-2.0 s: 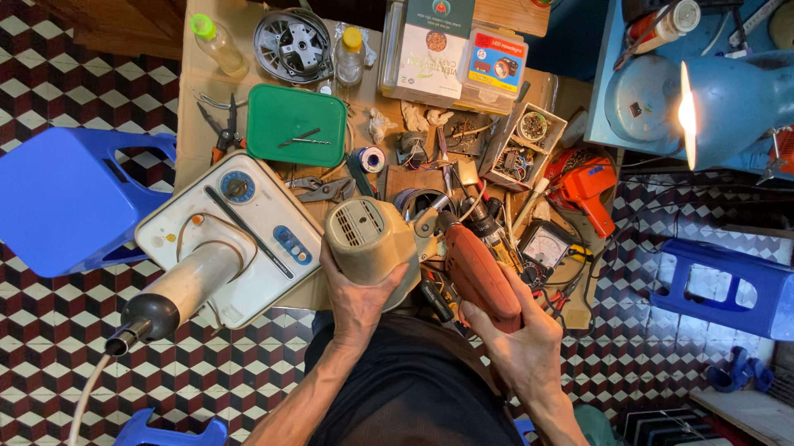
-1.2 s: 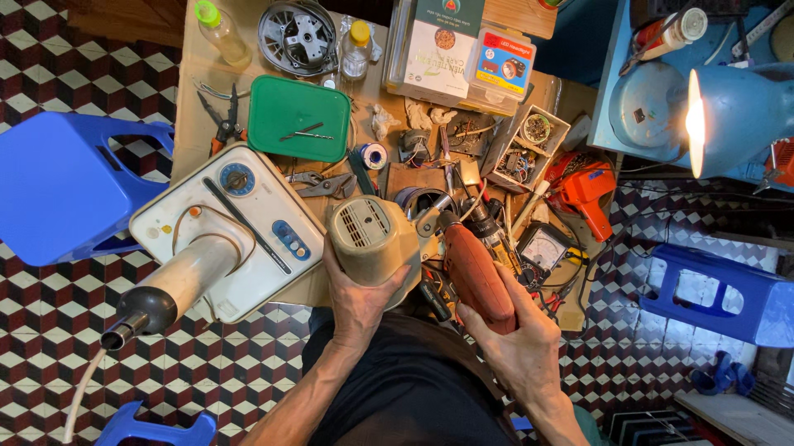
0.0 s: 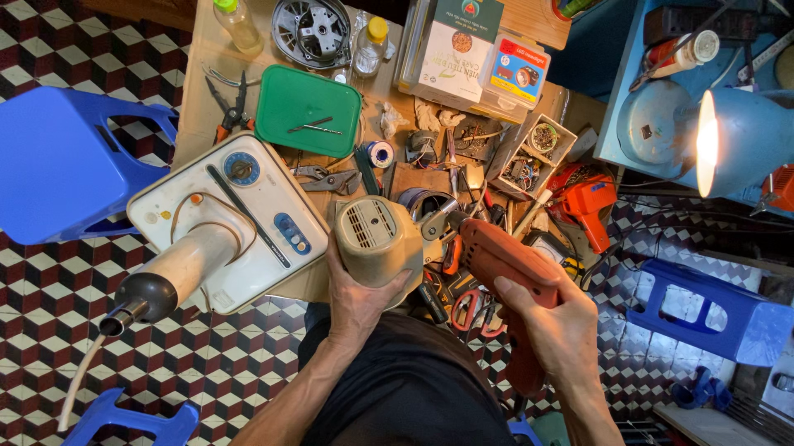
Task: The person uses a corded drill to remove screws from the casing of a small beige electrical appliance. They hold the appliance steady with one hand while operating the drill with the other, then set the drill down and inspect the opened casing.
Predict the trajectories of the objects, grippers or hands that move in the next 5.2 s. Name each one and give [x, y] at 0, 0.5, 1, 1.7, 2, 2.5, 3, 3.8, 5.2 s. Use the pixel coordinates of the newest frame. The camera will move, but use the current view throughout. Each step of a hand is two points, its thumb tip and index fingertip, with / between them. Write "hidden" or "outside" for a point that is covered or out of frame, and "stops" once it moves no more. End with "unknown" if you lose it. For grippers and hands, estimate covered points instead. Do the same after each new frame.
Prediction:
red corded drill: [509, 263] [517, 271] [517, 275] [513, 282] [516, 283] [516, 286] [509, 291] [515, 288] [541, 270]
left hand: [410, 277]/[335, 227] [411, 276]/[340, 225] [405, 269]/[344, 230] [407, 269]/[345, 230] [407, 269]/[341, 230] [403, 263]/[342, 232] [400, 261]/[344, 231] [400, 259]/[345, 230] [408, 272]/[344, 226]
right hand: [500, 283]/[515, 253] [518, 288]/[527, 273] [522, 295]/[525, 271] [512, 302]/[522, 278] [518, 302]/[520, 286] [517, 306]/[518, 291] [508, 314]/[517, 293] [517, 310]/[524, 289] [556, 277]/[557, 264]

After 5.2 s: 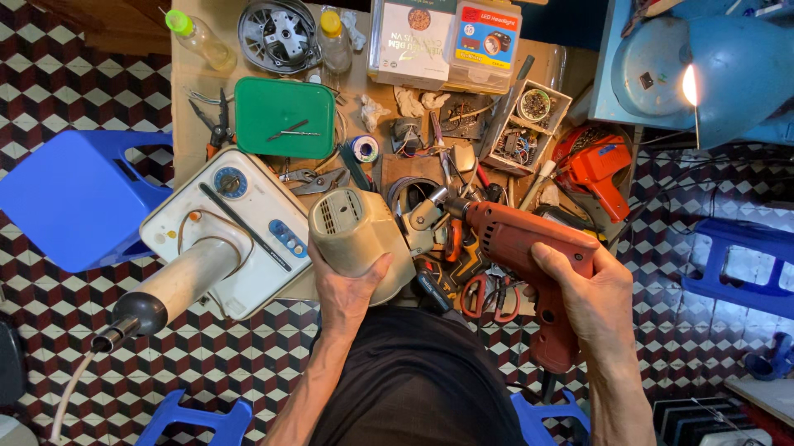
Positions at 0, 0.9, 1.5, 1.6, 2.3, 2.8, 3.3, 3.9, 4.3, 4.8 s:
red corded drill: [527, 244] [515, 244] [470, 271] [465, 271] [456, 278] [456, 272] [465, 277] [477, 278] [482, 278] [486, 277]
right hand: [542, 250]/[547, 236] [519, 259]/[541, 233] [454, 303]/[490, 261] [452, 306]/[488, 265] [439, 312]/[477, 271] [440, 305]/[477, 260] [449, 313]/[486, 270] [461, 313]/[499, 273] [466, 312]/[502, 274] [478, 308]/[506, 271]

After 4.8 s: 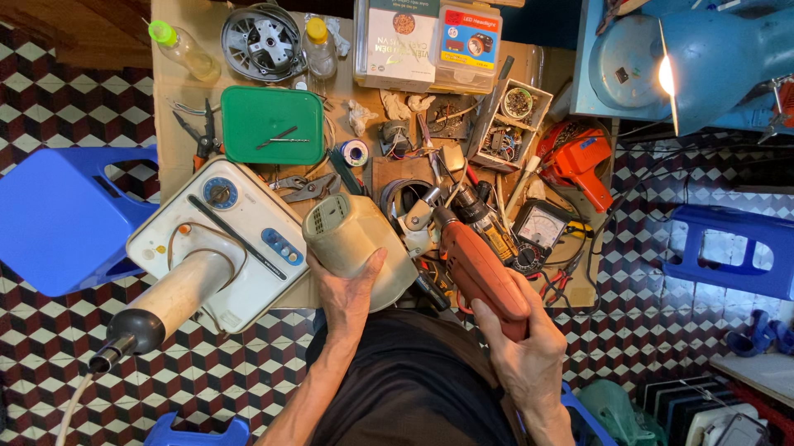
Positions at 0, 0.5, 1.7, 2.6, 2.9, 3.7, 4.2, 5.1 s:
red corded drill: [483, 274] [469, 273] [510, 270] [513, 262] [511, 256] [511, 227] [517, 220] [517, 206]
left hand: [382, 255]/[319, 231] [396, 265]/[317, 237] [382, 257]/[320, 235] [388, 260]/[324, 236] [388, 261]/[322, 235] [390, 265]/[313, 232] stops
right hand: [477, 304]/[502, 267] [456, 309]/[488, 264] [518, 302]/[539, 268] [525, 284]/[537, 255] [520, 276]/[534, 249] [520, 231]/[530, 216] [524, 220]/[539, 210] [520, 199]/[544, 205]

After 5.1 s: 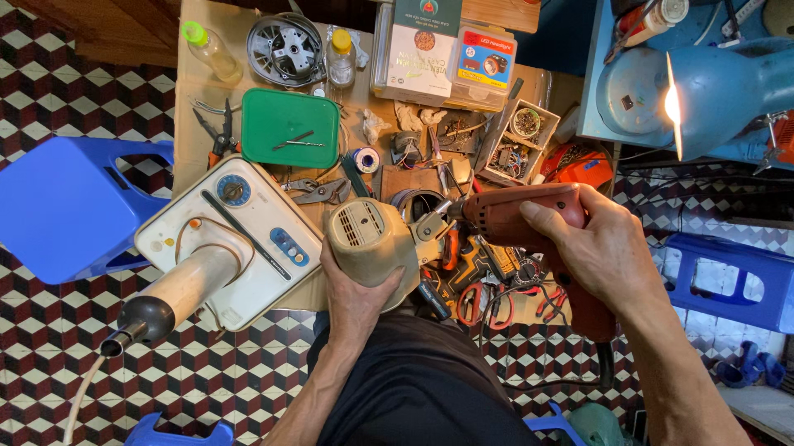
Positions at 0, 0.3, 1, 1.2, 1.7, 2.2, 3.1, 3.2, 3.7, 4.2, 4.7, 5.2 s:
red corded drill: [526, 217] [525, 212] [518, 211] [517, 215] [583, 224] [569, 269] [516, 273] [516, 271] [506, 267] [493, 264] stops
beige fan motor housing: [372, 247] [373, 246] [370, 247] [369, 248] [368, 256] [368, 262] [382, 264] stops
left hand: [403, 274]/[329, 231] [402, 275]/[329, 231] [402, 273]/[328, 231] [397, 266]/[329, 235] [391, 263]/[330, 240] [389, 263]/[336, 241] [399, 271]/[364, 239] [402, 271]/[371, 241] [399, 271]/[367, 240] [399, 274]/[367, 244] [403, 279]/[378, 251] [403, 280]/[380, 252]
right hand: [530, 209]/[552, 217] [530, 203]/[564, 220] [520, 203]/[543, 208] [522, 208]/[544, 205] [614, 239]/[628, 217] [585, 298]/[589, 275] [512, 303]/[538, 270] [512, 299]/[541, 268] [498, 295]/[523, 258] [484, 292]/[514, 259] [492, 283]/[519, 262] [490, 286]/[519, 263]

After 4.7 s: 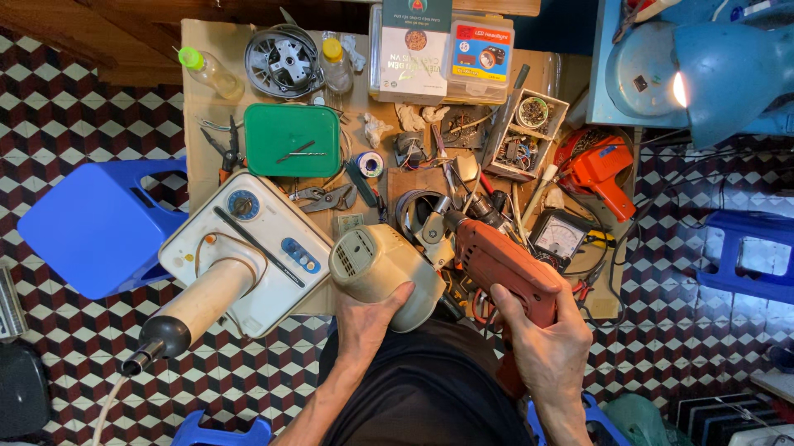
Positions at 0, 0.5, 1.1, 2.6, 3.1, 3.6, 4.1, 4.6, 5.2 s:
red corded drill: [505, 266] [506, 268] [513, 270] [515, 273] [588, 290] [556, 285] [585, 296] [529, 281] [520, 273]
beige fan motor housing: [385, 273] [385, 274] [385, 272] [384, 271] [381, 272] [387, 270] [375, 263] [368, 251] [363, 251]
left hand: [409, 287]/[384, 259] [409, 289]/[387, 260] [409, 289]/[387, 261] [411, 286]/[367, 253] [398, 279]/[380, 251] [406, 279]/[379, 246] [394, 271]/[373, 230] [389, 265]/[365, 224] [387, 266]/[335, 227]
right hand: [500, 291]/[530, 267] [498, 294]/[530, 268] [507, 291]/[533, 263] [511, 298]/[533, 269] [604, 313]/[613, 299] [570, 310]/[573, 295] [602, 320]/[604, 291] [530, 299]/[546, 270] [519, 291]/[539, 264]

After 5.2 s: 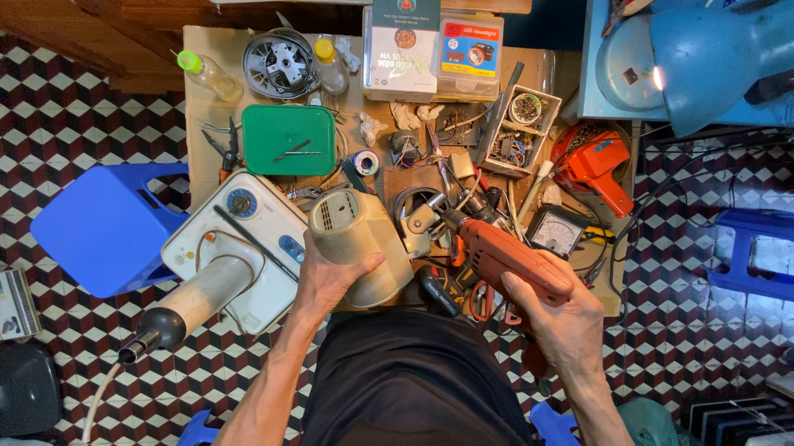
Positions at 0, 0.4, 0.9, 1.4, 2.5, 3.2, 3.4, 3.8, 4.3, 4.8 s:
red corded drill: [512, 265] [505, 265] [499, 262] [499, 261] [507, 258] [498, 248] [500, 244] [496, 245] [673, 343] [601, 246]
beige fan motor housing: [359, 244] [359, 244] [360, 241] [360, 241] [360, 247] [361, 247] [361, 248] [362, 250] [369, 253] [389, 268]
left hand: [381, 259]/[332, 222] [382, 257]/[333, 225] [383, 256]/[335, 222] [383, 254]/[332, 223] [378, 256]/[351, 224] [382, 258]/[337, 227] [382, 260]/[331, 231] [381, 260]/[333, 229] [384, 259]/[355, 223] [403, 270]/[370, 239]
right hand: [511, 282]/[532, 256] [502, 283]/[518, 258] [492, 282]/[508, 258] [491, 287]/[516, 257] [500, 274]/[527, 248] [494, 263]/[517, 240] [495, 257]/[520, 235] [487, 257]/[509, 234] [716, 361]/[700, 338] [641, 244]/[608, 233]

